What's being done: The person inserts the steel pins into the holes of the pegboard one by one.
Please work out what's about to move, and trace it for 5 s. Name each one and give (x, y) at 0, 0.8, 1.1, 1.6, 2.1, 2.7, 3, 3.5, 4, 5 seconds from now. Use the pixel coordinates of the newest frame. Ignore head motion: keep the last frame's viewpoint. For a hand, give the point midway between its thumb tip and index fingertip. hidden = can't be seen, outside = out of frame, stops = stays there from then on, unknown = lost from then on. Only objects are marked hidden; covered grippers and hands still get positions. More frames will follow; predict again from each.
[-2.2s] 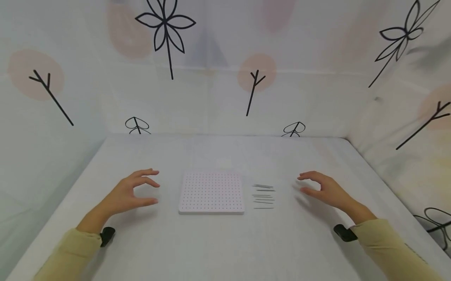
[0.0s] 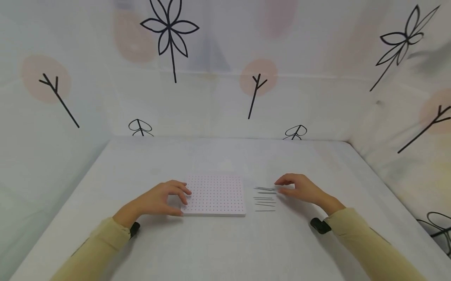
thin steel pin: (266, 187) (266, 187) (266, 187) (264, 187) (264, 187) (265, 183) (262, 181) (261, 181) (257, 185) (242, 185)
right hand: (284, 189) (273, 190) (270, 189) (268, 188) (268, 188) (269, 186) (267, 184) (265, 185) (261, 188) (248, 189)

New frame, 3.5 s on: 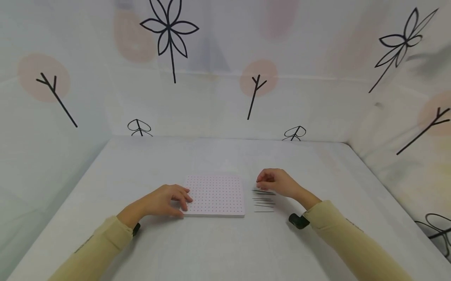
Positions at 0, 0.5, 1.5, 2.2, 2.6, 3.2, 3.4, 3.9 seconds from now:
thin steel pin: (260, 182) (256, 186) (241, 186) (231, 188) (225, 189) (217, 189) (214, 189) (208, 193)
right hand: (264, 186) (260, 189) (247, 190) (237, 191) (231, 193) (222, 193) (219, 192) (216, 193)

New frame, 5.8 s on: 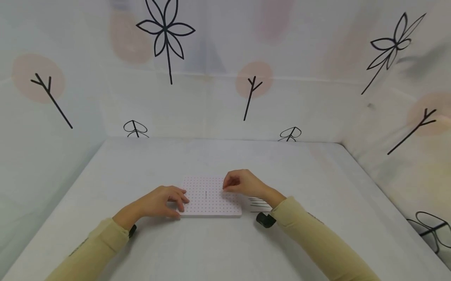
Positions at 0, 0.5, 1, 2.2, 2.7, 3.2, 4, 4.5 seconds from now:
thin steel pin: hidden hidden hidden (259, 192) (259, 192) (258, 191) (258, 186) (253, 182)
right hand: (230, 190) (238, 192) (248, 192) (263, 190) (264, 193) (263, 193) (262, 189) (258, 184)

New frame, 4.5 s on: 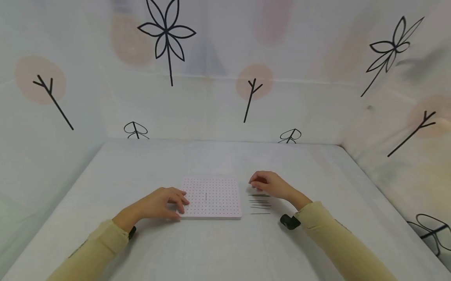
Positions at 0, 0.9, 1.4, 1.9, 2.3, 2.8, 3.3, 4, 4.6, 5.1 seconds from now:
thin steel pin: (253, 183) (245, 185) (239, 185) (234, 185) (229, 186) (224, 189) (218, 191) (213, 192) (210, 196) (210, 197)
right hand: (258, 186) (250, 188) (244, 188) (239, 188) (234, 190) (229, 192) (224, 194) (218, 195) (218, 197) (224, 196)

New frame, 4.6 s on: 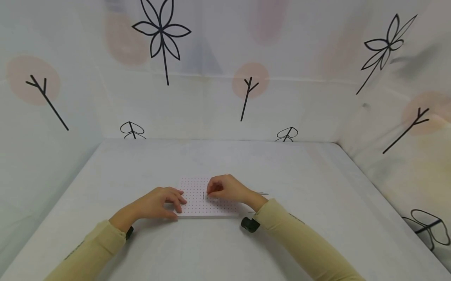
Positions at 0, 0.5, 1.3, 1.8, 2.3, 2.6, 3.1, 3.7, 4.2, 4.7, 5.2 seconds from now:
thin steel pin: (256, 194) (256, 194) (256, 194) (256, 194) (256, 194) (256, 194) (256, 194) (256, 195) (257, 195) (256, 184) (254, 184)
right hand: (215, 196) (222, 195) (236, 194) (245, 192) (253, 193) (259, 193) (262, 193) (261, 195) (261, 195) (260, 187) (258, 187)

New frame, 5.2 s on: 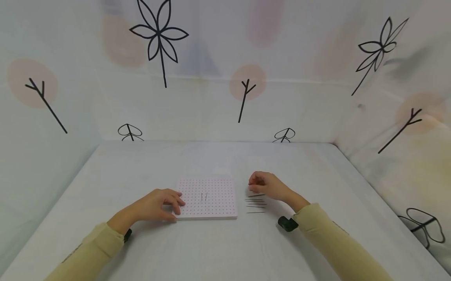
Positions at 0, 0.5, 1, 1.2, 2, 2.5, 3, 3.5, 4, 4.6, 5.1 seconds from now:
thin steel pin: (252, 185) (247, 186) (240, 187) (237, 187) (228, 189) (222, 190) (216, 192) (212, 194) (209, 196) stops
right hand: (256, 188) (252, 190) (245, 191) (243, 190) (233, 193) (228, 193) (222, 195) (218, 196) (216, 195) (219, 198) (229, 197)

